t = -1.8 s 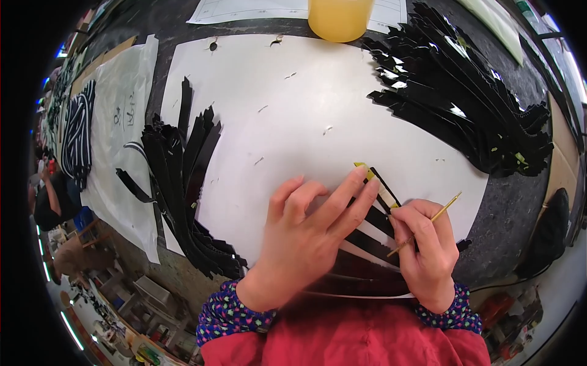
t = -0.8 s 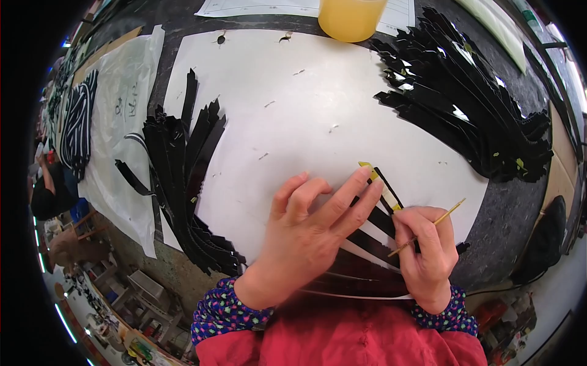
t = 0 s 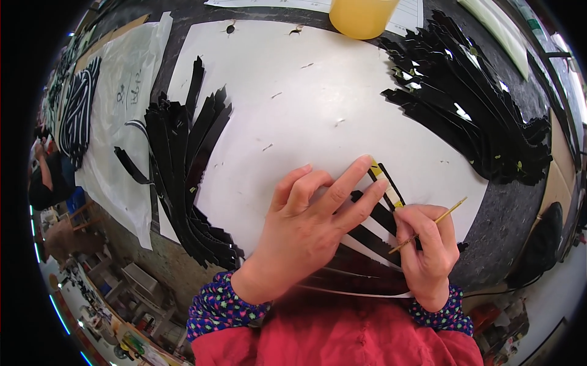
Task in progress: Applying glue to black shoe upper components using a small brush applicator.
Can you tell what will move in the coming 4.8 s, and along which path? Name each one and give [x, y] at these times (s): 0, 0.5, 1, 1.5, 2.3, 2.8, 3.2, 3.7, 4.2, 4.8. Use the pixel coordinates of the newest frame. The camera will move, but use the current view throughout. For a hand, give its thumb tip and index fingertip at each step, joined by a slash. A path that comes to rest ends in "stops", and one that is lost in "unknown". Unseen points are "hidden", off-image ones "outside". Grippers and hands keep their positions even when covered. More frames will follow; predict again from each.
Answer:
thin brass-colored applicator stick: [430, 224] [431, 225] [431, 221] [479, 249] [434, 177] [432, 178] stops
left hand: [324, 208]/[377, 184] [326, 208]/[377, 185] [331, 206]/[378, 184] [332, 200]/[379, 180] [334, 200]/[378, 180] [334, 201]/[379, 181] [336, 204]/[380, 180] [337, 207]/[379, 182] [334, 207]/[377, 181] [333, 206]/[378, 182]
right hand: [407, 219]/[402, 205] [404, 218]/[402, 205] [402, 216]/[402, 206] [456, 208]/[453, 171] [419, 164]/[398, 164] [420, 166]/[397, 169] [416, 165]/[396, 168] [416, 168]/[394, 171] stops

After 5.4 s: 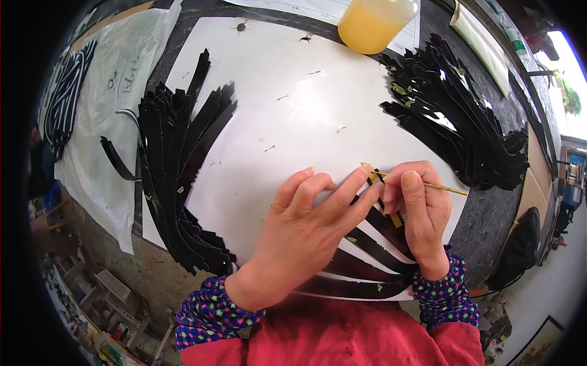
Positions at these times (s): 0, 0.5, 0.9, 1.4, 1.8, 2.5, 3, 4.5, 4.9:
thin brass-colored applicator stick: [422, 183] [424, 181] [427, 178] [425, 179] [419, 181] [410, 190] [402, 194] [397, 239] [395, 239]
narrow yellow and cream template: [382, 195] [383, 195] [383, 194] [383, 194] [382, 194] [384, 191] [382, 186] [370, 210] [369, 209]
right hand: [408, 174]/[388, 176] [412, 170]/[391, 175] [419, 166]/[396, 173] [414, 168]/[392, 174] [397, 171]/[383, 175] [389, 181]/[396, 174] [388, 183]/[393, 175] [383, 227]/[384, 220] [384, 226]/[383, 218]

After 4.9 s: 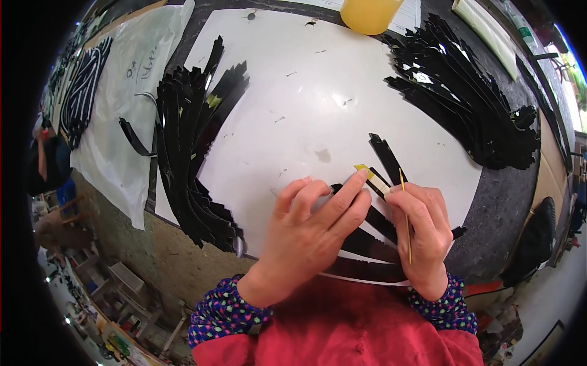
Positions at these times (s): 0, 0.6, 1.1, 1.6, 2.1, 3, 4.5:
thin brass-colored applicator stick: [405, 216] [405, 217] [403, 217] [405, 218] [405, 218] [414, 173] [400, 221]
narrow yellow and cream template: [379, 185] [379, 187] [378, 186] [379, 187] [380, 187] [383, 185] [363, 199]
left hand: [336, 213]/[360, 194] [333, 210]/[367, 183] [331, 211]/[366, 183] [332, 211]/[366, 183] [330, 210]/[372, 187] [343, 208]/[371, 184] [313, 228]/[340, 200]
right hand: [394, 204]/[392, 193] [391, 204]/[393, 193] [390, 204]/[392, 194] [390, 206]/[392, 196] [393, 207]/[393, 198] [387, 163]/[377, 172] [375, 207]/[379, 202]

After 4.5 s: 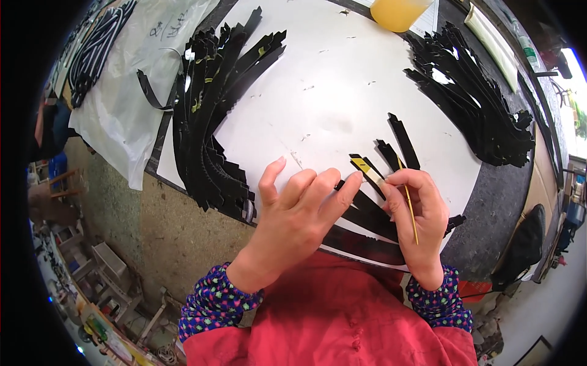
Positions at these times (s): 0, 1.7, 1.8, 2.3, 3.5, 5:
thin brass-colored applicator stick: [409, 200] [404, 216] [404, 217] [400, 223] [407, 168] [409, 191]
left hand: [323, 203]/[354, 176] [331, 201]/[350, 177] [335, 201]/[351, 175] [319, 198]/[361, 174] [326, 201]/[363, 178] [327, 217]/[345, 191]
right hand: [385, 187]/[390, 180] [389, 203]/[393, 193] [390, 204]/[393, 194] [388, 207]/[390, 197] [381, 157]/[372, 163] [385, 179]/[392, 173]

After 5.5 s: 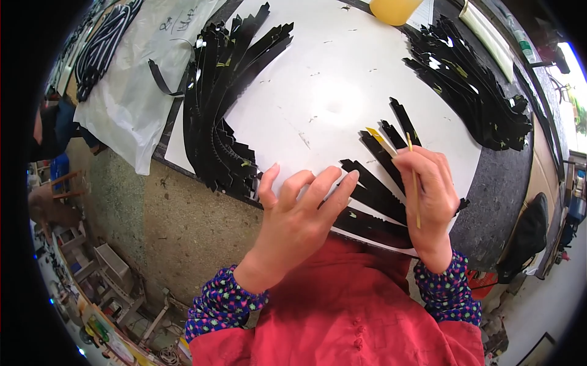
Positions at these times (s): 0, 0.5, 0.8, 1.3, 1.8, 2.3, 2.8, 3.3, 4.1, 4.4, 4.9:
thin brass-colored applicator stick: [415, 181] [402, 201] [399, 204] [394, 212] [392, 217] [391, 217] [392, 214] [396, 212] [404, 172] [399, 172] [390, 193]
narrow yellow and cream template: [388, 149] [367, 182] [367, 180] [367, 181] [366, 181] [366, 181] [368, 181] [371, 180] stops
left hand: [329, 201]/[351, 176] [330, 205]/[344, 186] [329, 203]/[345, 189] [330, 204]/[346, 190] [329, 204]/[346, 189] [323, 200]/[354, 179] [323, 200]/[354, 178] [328, 201]/[358, 177] [338, 206]/[356, 181] [338, 206]/[358, 179] [333, 199]/[360, 175]
right hand: [400, 163]/[402, 155] [382, 187]/[384, 182] [381, 190]/[383, 182] [382, 202]/[381, 189] [381, 203]/[379, 191] [383, 202]/[380, 193] [381, 199]/[381, 190] [384, 197]/[383, 187] [379, 165]/[368, 168] [376, 165]/[366, 168] [376, 182]/[376, 172]

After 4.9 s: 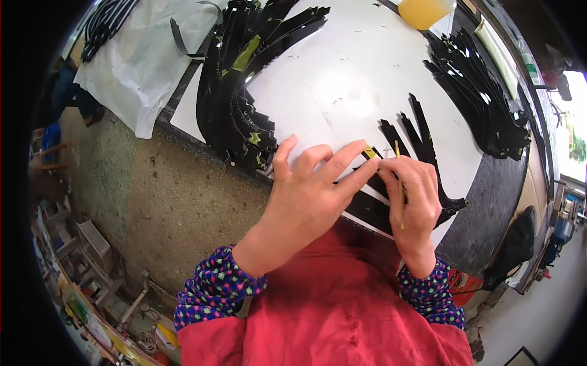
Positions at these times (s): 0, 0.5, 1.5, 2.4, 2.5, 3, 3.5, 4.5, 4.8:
thin brass-colored applicator stick: [400, 183] [418, 203] [401, 206] [408, 214] [408, 216] [404, 217] [429, 210] [409, 188] [407, 190]
narrow yellow and cream template: [382, 165] [390, 176] [373, 184] [374, 185] [375, 185] [374, 186] [379, 189] stops
black shoe upper strip: [380, 184] [388, 176] [382, 169] stops
left hand: [342, 186]/[373, 163] [336, 202]/[351, 181] [347, 214]/[357, 180] [343, 206]/[353, 177] [342, 207]/[354, 177] [340, 207]/[361, 186] [339, 208]/[365, 188] [350, 212]/[365, 191] [350, 211]/[367, 191]
right hand: [386, 172]/[390, 161] [398, 185]/[403, 179] [385, 191]/[388, 183] [393, 200]/[400, 193] [393, 201]/[401, 193] [391, 204]/[399, 194] [407, 192]/[410, 180] [385, 175]/[377, 175] [384, 176]/[377, 176]

